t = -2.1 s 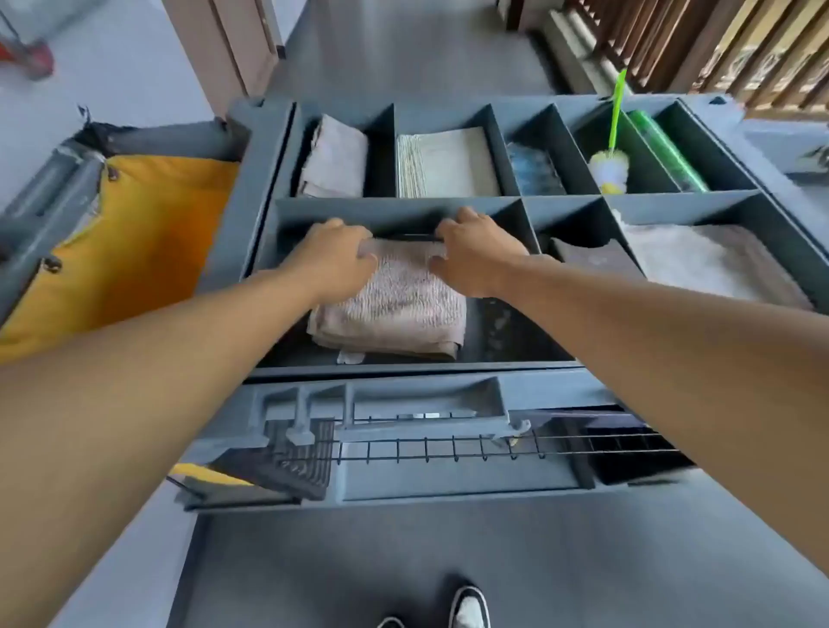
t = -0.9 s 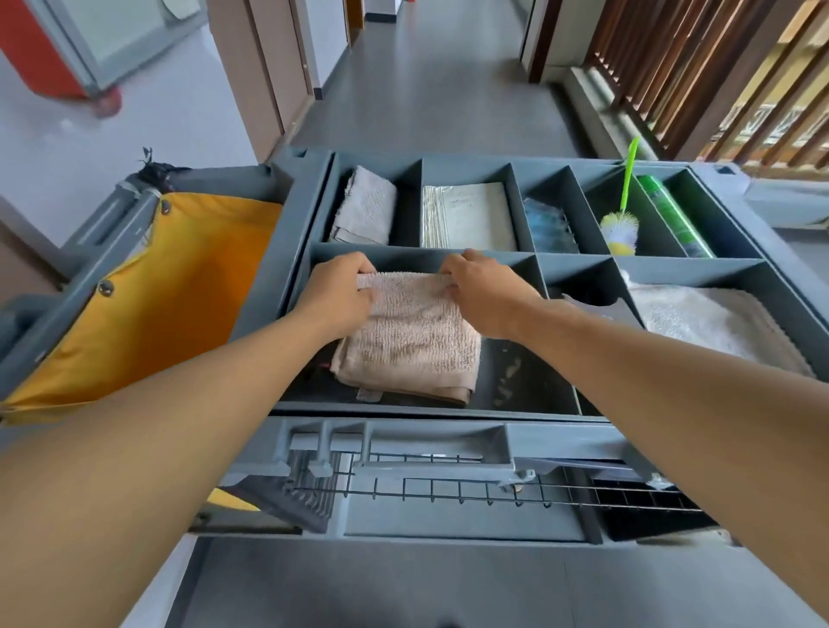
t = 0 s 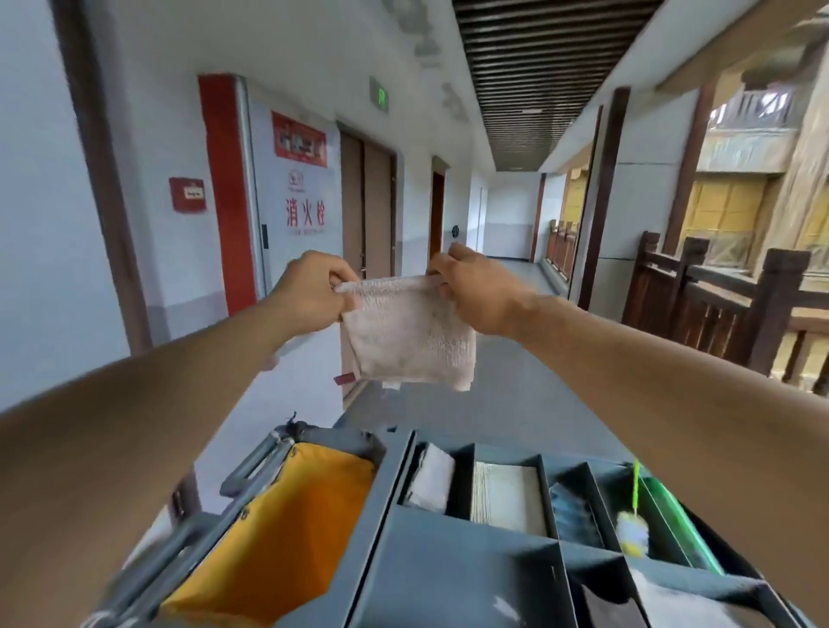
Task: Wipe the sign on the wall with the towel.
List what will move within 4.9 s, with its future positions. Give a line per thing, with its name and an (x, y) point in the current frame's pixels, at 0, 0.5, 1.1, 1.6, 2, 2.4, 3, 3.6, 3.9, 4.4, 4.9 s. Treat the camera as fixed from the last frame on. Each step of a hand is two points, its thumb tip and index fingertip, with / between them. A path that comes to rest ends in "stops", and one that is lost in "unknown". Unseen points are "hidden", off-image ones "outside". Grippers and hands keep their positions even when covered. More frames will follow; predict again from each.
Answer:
beige towel with red tag: (409, 331) (174, 252) hidden hidden hidden hidden hidden hidden hidden hidden hidden
left hand: (349, 308)/(361, 297) (27, 193)/(34, 184) unknown
right hand: (460, 289)/(432, 271) (256, 188)/(216, 168) unknown

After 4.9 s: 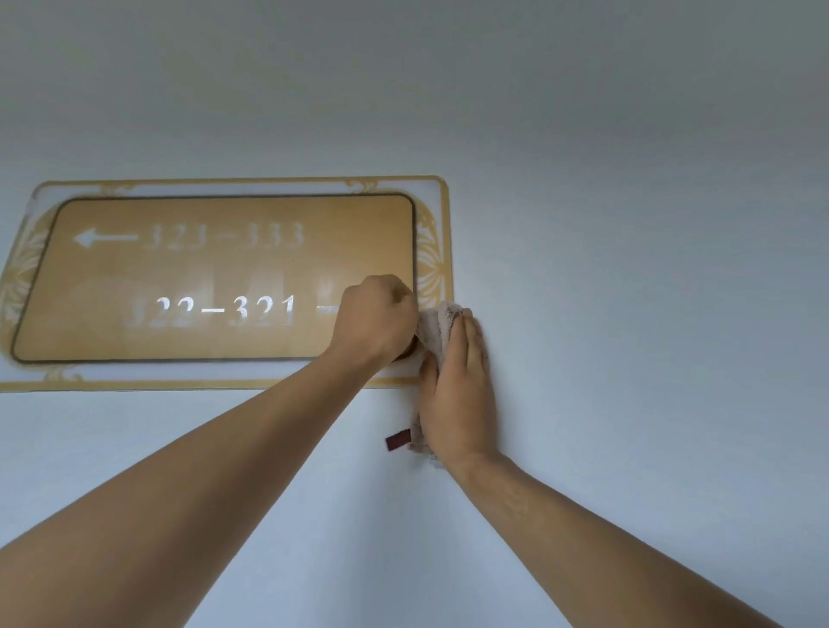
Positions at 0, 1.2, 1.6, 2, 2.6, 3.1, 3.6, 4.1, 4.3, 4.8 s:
beige towel with red tag: (435, 373) (435, 219) (424, 213) (395, 211) (312, 212) (249, 196) (222, 204) (111, 209) (72, 210) (51, 224)
left hand: (399, 301)/(411, 310) (336, 245)/(332, 224) (315, 244)/(312, 228) (309, 247)/(310, 231) (243, 250)/(249, 241) (129, 250)/(133, 239) (91, 252)/(103, 239) outside outside outside
right hand: (435, 350)/(463, 310) (434, 184)/(433, 163) (410, 172)/(415, 181) (374, 163)/(382, 178) (271, 161)/(286, 174) (205, 151)/(228, 169) (173, 156)/(198, 162) (68, 161)/(74, 174) (28, 164)/(31, 177) outside/(12, 189)

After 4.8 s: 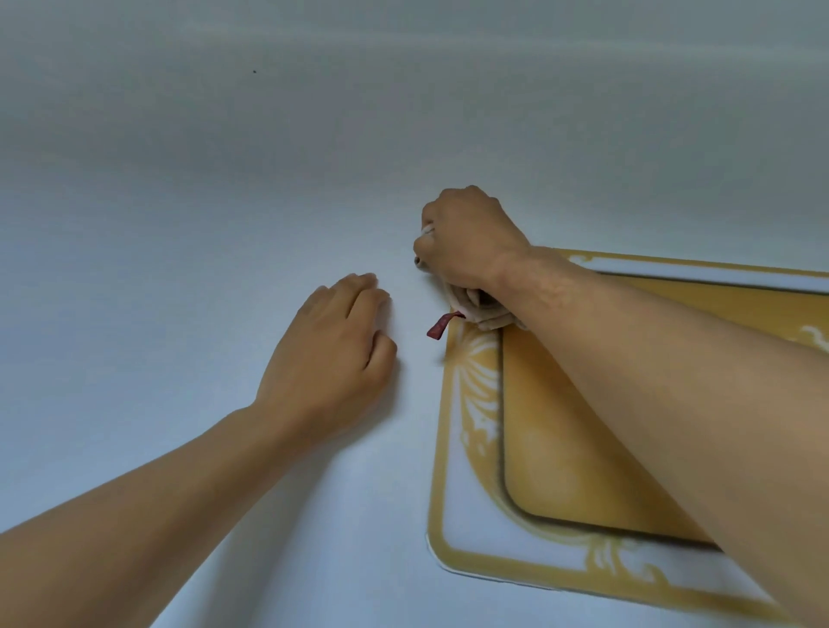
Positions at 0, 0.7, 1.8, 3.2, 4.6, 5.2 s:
beige towel with red tag: (471, 293) (493, 369) (550, 558) outside outside outside
left hand: (375, 331)/(383, 300) (381, 399)/(366, 331) outside/(345, 510) outside/(636, 594) outside outside
right hand: (432, 238)/(438, 245) (437, 304)/(427, 320) (390, 571)/(384, 564) outside/(707, 619) outside outside

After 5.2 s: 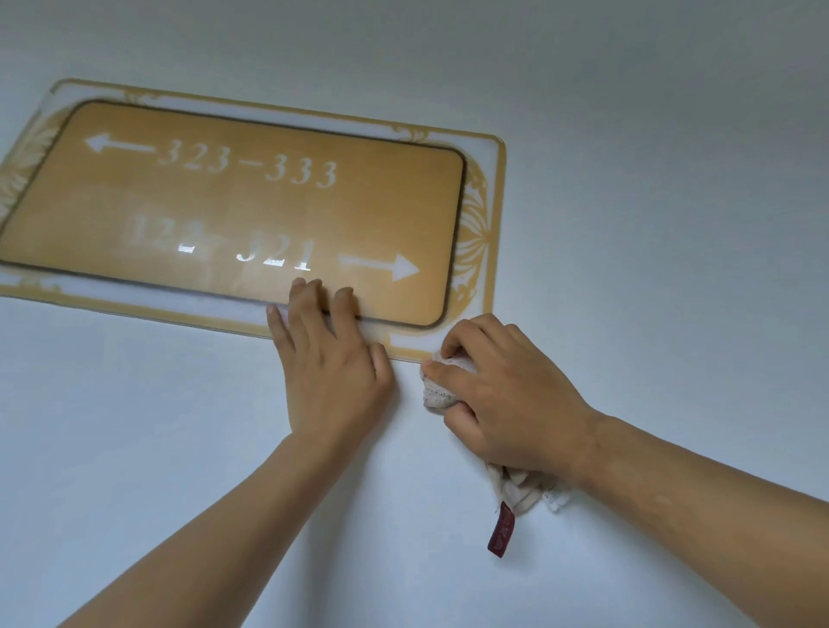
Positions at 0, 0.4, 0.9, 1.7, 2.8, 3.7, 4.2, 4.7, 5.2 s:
beige towel with red tag: (490, 433) (529, 425) (561, 359) (627, 311) (595, 251) (475, 178) (494, 145) (476, 183) (473, 183)
left hand: (357, 350)/(343, 302) (378, 355)/(382, 305) (388, 364)/(406, 329) (613, 218)/(608, 244) (602, 137)/(597, 191) (279, 251)/(277, 208) (285, 238)/(283, 191) (276, 265)/(279, 217) (274, 267)/(280, 223)
right hand: (463, 399)/(439, 371) (495, 387)/(472, 376) (519, 315)/(504, 301) (610, 253)/(596, 188) (563, 266)/(631, 184) (437, 162)/(490, 120) (438, 136)/(502, 83) (425, 170)/(479, 119) (424, 167)/(465, 114)

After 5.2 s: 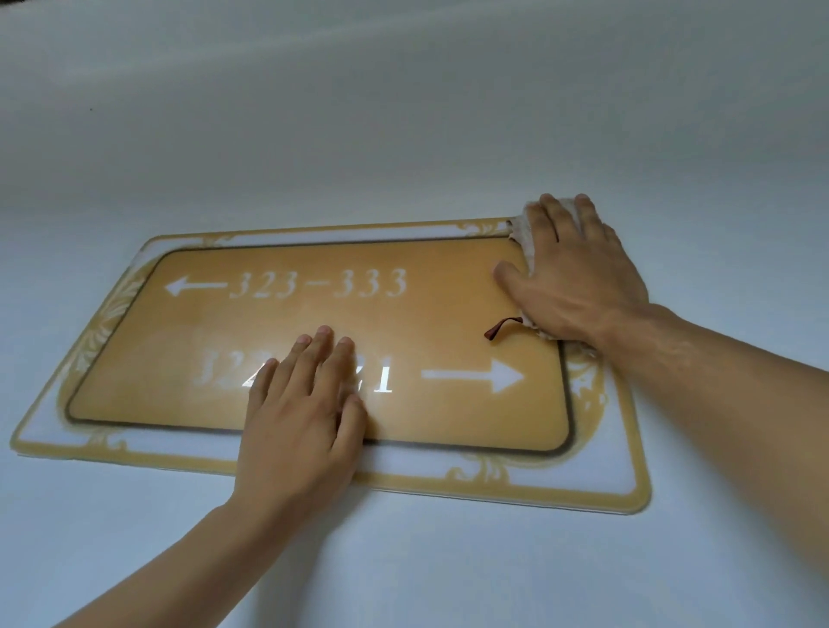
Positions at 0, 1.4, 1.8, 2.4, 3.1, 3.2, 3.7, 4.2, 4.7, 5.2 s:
beige towel with red tag: (560, 265) (559, 264) (528, 273) (526, 273) (509, 270) (507, 269) (482, 265) (443, 263) (408, 262) (394, 263)
left hand: (349, 394)/(350, 341) (281, 359)/(288, 313) (278, 357)/(287, 311) (276, 356)/(288, 309) (281, 358)/(288, 308) (283, 359)/(288, 309) (289, 362)/(288, 307) (287, 364)/(271, 336) (282, 364)/(265, 357) (280, 363)/(258, 358)
right hand: (502, 258)/(536, 198) (516, 255)/(540, 197) (468, 261)/(508, 208) (459, 257)/(505, 209) (443, 252)/(493, 208) (440, 251)/(492, 206) (414, 247)/(470, 202) (376, 249)/(431, 205) (342, 250)/(397, 205) (328, 251)/(382, 207)

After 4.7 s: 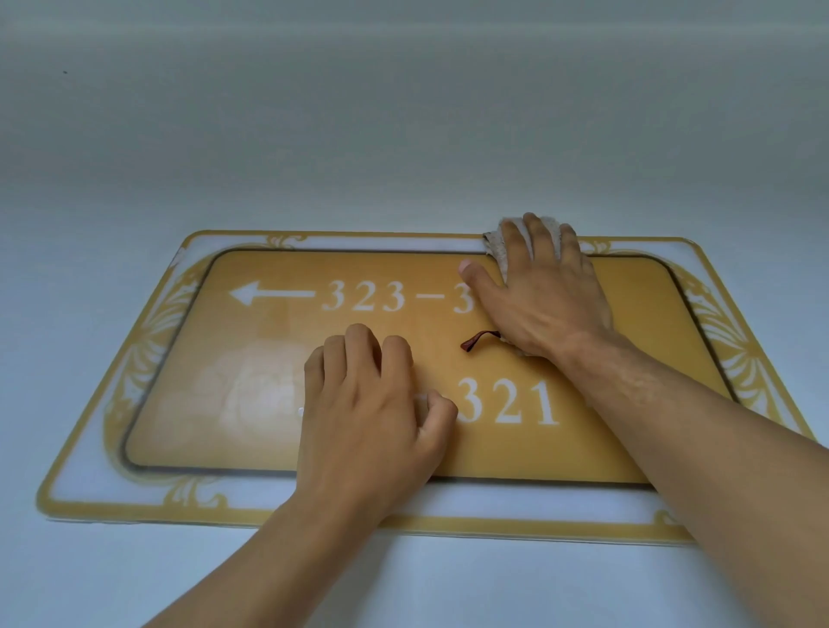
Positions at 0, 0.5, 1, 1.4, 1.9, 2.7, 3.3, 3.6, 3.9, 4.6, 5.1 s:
beige towel with red tag: (535, 278) (520, 278) (488, 277) (483, 280) (438, 270) (404, 269) (384, 270) (384, 270) (381, 271) (361, 274) (331, 276)
left hand: (424, 392)/(394, 383) (419, 391)/(389, 385) (401, 389)/(376, 379) (390, 428)/(368, 412) (276, 386)/(270, 360) (115, 349)/(130, 308) (61, 375)/(115, 332) (54, 381)/(114, 334) (56, 384)/(113, 334) (69, 374)/(117, 335) (58, 371)/(110, 335)
right hand: (469, 262)/(511, 217) (454, 262)/(496, 217) (417, 263)/(462, 216) (413, 262)/(460, 218) (365, 253)/(416, 212) (329, 252)/(384, 211) (309, 254)/(367, 214) (307, 254)/(367, 213) (302, 254)/(364, 216) (283, 256)/(349, 217) (249, 259)/(318, 219)

